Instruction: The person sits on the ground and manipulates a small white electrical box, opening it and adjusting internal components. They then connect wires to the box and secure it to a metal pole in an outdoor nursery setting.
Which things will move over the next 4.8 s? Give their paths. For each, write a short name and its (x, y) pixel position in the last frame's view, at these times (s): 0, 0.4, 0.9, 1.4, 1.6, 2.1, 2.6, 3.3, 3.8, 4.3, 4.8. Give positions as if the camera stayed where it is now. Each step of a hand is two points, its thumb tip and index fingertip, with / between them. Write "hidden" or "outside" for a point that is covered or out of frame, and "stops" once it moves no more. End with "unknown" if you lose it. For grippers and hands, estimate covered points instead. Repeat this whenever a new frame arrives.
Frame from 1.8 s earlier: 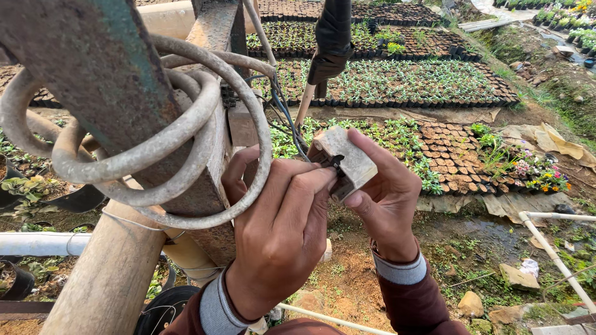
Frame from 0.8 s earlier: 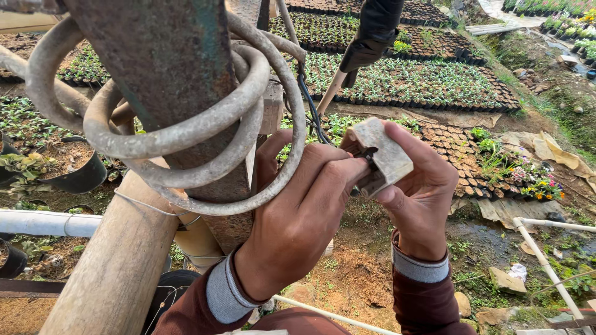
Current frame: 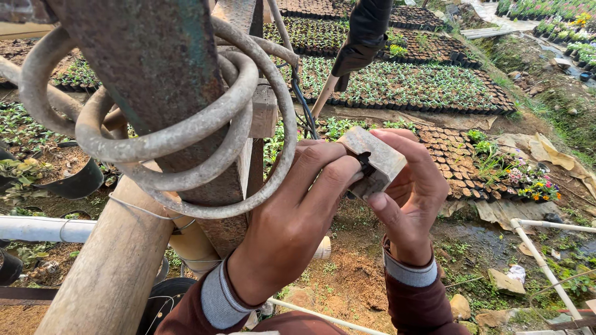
small white electrical box: (372, 162) (371, 163) (372, 161) (372, 161) (379, 159) (377, 162) (378, 163) (376, 165) (370, 158) (363, 166) (352, 173)
thin blue-grey electrical wires: (306, 112) (306, 113) (307, 107) (306, 105) (307, 107) (308, 107) (307, 105) (307, 108) (313, 128) (310, 128) (306, 132)
left hand: (345, 190)/(358, 158) (336, 200)/(357, 164) (339, 197)/(353, 164) (342, 197)/(351, 166) (346, 195)/(359, 165) (345, 191)/(355, 161) (345, 196)/(353, 161) (347, 197)/(353, 162) (342, 188)/(320, 162) (349, 187)/(344, 154) (346, 183)/(350, 158)
right hand: (375, 200)/(383, 140) (372, 202)/(383, 141) (371, 202)/(383, 137) (374, 202)/(382, 137) (382, 200)/(388, 135) (376, 204)/(386, 138) (372, 206)/(387, 140) (377, 202)/(381, 140) (391, 178)/(383, 132) (383, 181)/(388, 146) (371, 186)/(374, 154)

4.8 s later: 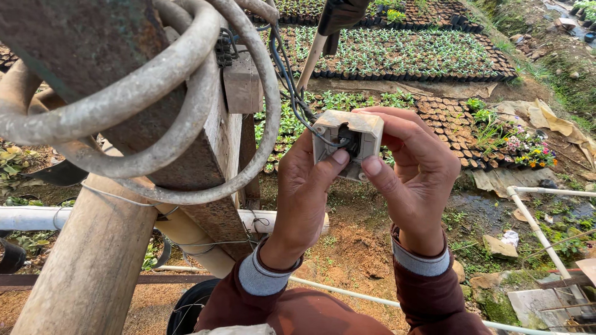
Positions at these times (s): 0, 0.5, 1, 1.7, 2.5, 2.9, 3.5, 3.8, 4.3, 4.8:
small white electrical box: (346, 144) (344, 147) (341, 149) (338, 149) (340, 144) (339, 137) (339, 136) (338, 135) (341, 134) (340, 146)
thin blue-grey electrical wires: (296, 102) (294, 101) (289, 101) (288, 101) (289, 93) (290, 91) (291, 91) (290, 89) (296, 87) (294, 92)
left hand: (341, 155)/(344, 128) (336, 161)/(342, 131) (332, 157)/(340, 136) (331, 159)/(340, 136) (331, 158)/(339, 113) (332, 154)/(336, 107) (332, 157)/(336, 108) (332, 157)/(338, 108) (339, 147)/(337, 97) (303, 167)/(304, 139)
right hand: (367, 156)/(369, 122) (369, 161)/(370, 122) (362, 163)/(367, 126) (356, 164)/(363, 129) (357, 154)/(367, 116) (347, 150)/(363, 107) (348, 149)/(366, 103) (350, 148)/(368, 104) (351, 147)/(366, 102) (346, 171)/(353, 111)

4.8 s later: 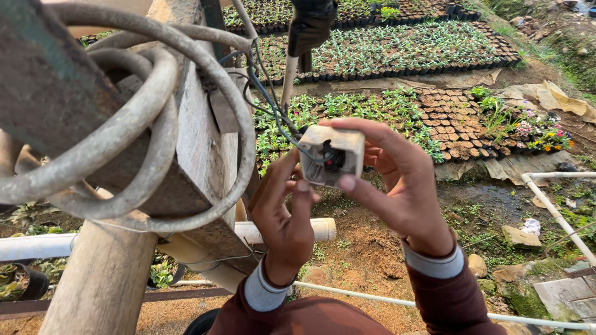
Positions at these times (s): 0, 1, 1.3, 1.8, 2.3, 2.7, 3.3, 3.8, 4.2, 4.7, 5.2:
small white electrical box: (332, 156) (348, 136) (350, 134) (346, 131) (341, 136) (340, 138) (342, 139) (341, 135) (341, 135) (343, 139) (341, 140)
left hand: (300, 178)/(299, 150) (304, 171)/(310, 151) (309, 166)/(313, 142) (311, 170)/(312, 153) (316, 168)/(311, 154) (319, 170)/(314, 156) (324, 168)/(321, 151) (327, 170)/(323, 154) (324, 167)/(325, 152) (320, 167)/(323, 147) (322, 166)/(320, 150)
right hand: (340, 180)/(340, 121) (356, 176)/(361, 117) (358, 175)/(363, 118) (350, 174)/(360, 117) (347, 177)/(356, 119) (344, 180)/(354, 121) (340, 183)/(350, 126) (338, 176)/(353, 116) (340, 157)/(360, 97) (348, 151)/(362, 99) (347, 154)/(360, 103)

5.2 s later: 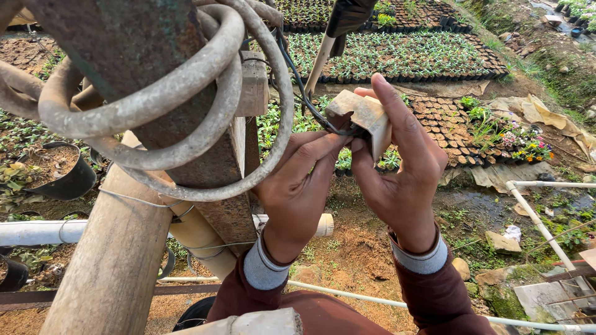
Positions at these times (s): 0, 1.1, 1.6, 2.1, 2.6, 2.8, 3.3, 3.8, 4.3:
small white electrical box: (359, 122) (355, 127) (352, 126) (352, 127) (356, 124) (356, 122) (350, 124) stops
thin blue-grey electrical wires: (301, 90) (299, 97) (297, 96) (298, 97) (301, 97) (301, 96) (303, 104) (307, 109) (310, 114)
left hand: (337, 148)/(338, 130) (339, 147)/(333, 138) (338, 145)/(330, 135) (338, 141)/(331, 135) (341, 143)/(334, 136) (342, 142)/(340, 133) (337, 163)/(343, 141) (316, 186)/(342, 142) (304, 185)/(346, 140)
right hand: (362, 137)/(383, 84) (358, 143)/(363, 87) (350, 140)/(368, 102) (354, 141)/(369, 104) (360, 135)/(373, 101) (364, 134)/(372, 103) (358, 138)/(368, 105) (354, 133)/(369, 104) (354, 132)/(368, 105)

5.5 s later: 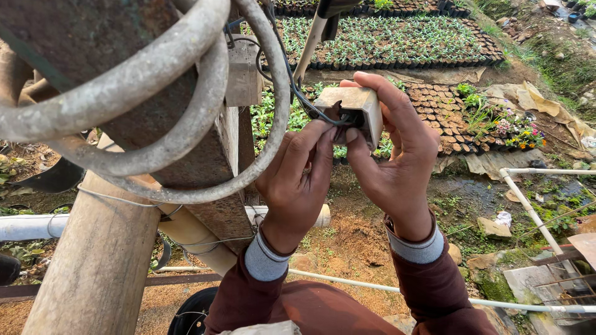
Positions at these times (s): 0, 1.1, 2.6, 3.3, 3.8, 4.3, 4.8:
left hand: (330, 132)/(323, 118) (331, 131)/(319, 125) (339, 133)/(328, 124) (337, 135)/(325, 136) (335, 133)/(324, 135) (331, 142)/(325, 123) (342, 128)/(340, 111)
right hand: (353, 130)/(365, 84) (349, 138)/(362, 73) (348, 136)/(367, 82) (354, 152)/(363, 92) (351, 152)/(364, 95) (362, 149)/(375, 92) (362, 134)/(376, 88)

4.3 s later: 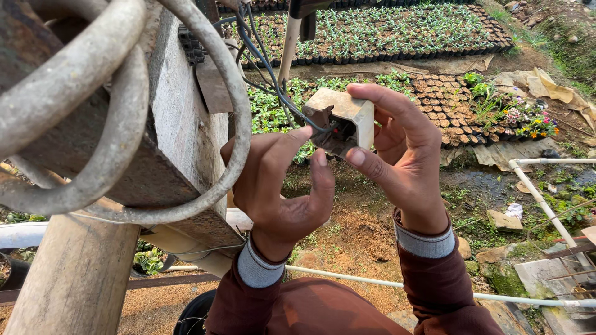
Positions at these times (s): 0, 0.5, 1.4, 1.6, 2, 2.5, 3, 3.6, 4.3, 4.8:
small white electrical box: (339, 120) (341, 115) (344, 112) (344, 112) (344, 114) (426, 92) (364, 123) (360, 127) (344, 116) (342, 114)
thin blue-grey electrical wires: (277, 88) (278, 90) (269, 73) (272, 72) (265, 65) (271, 80) (269, 94) (270, 104) stops
left hand: (316, 149)/(307, 130) (328, 134)/(323, 118) (315, 141)/(328, 108) (316, 139)/(329, 104) (317, 135)/(327, 110) (319, 140)/(322, 128) (322, 142)/(331, 122) (331, 138)/(336, 130) (334, 140)/(334, 129) (336, 139)/(330, 127)
right hand: (349, 155)/(362, 94) (349, 140)/(362, 91) (338, 113)/(345, 87) (342, 116)/(346, 88) (343, 122)/(352, 96) (426, 101)/(438, 72) (385, 119)/(363, 85) (394, 136)/(374, 97) (376, 132)/(361, 87) (369, 134)/(358, 89)

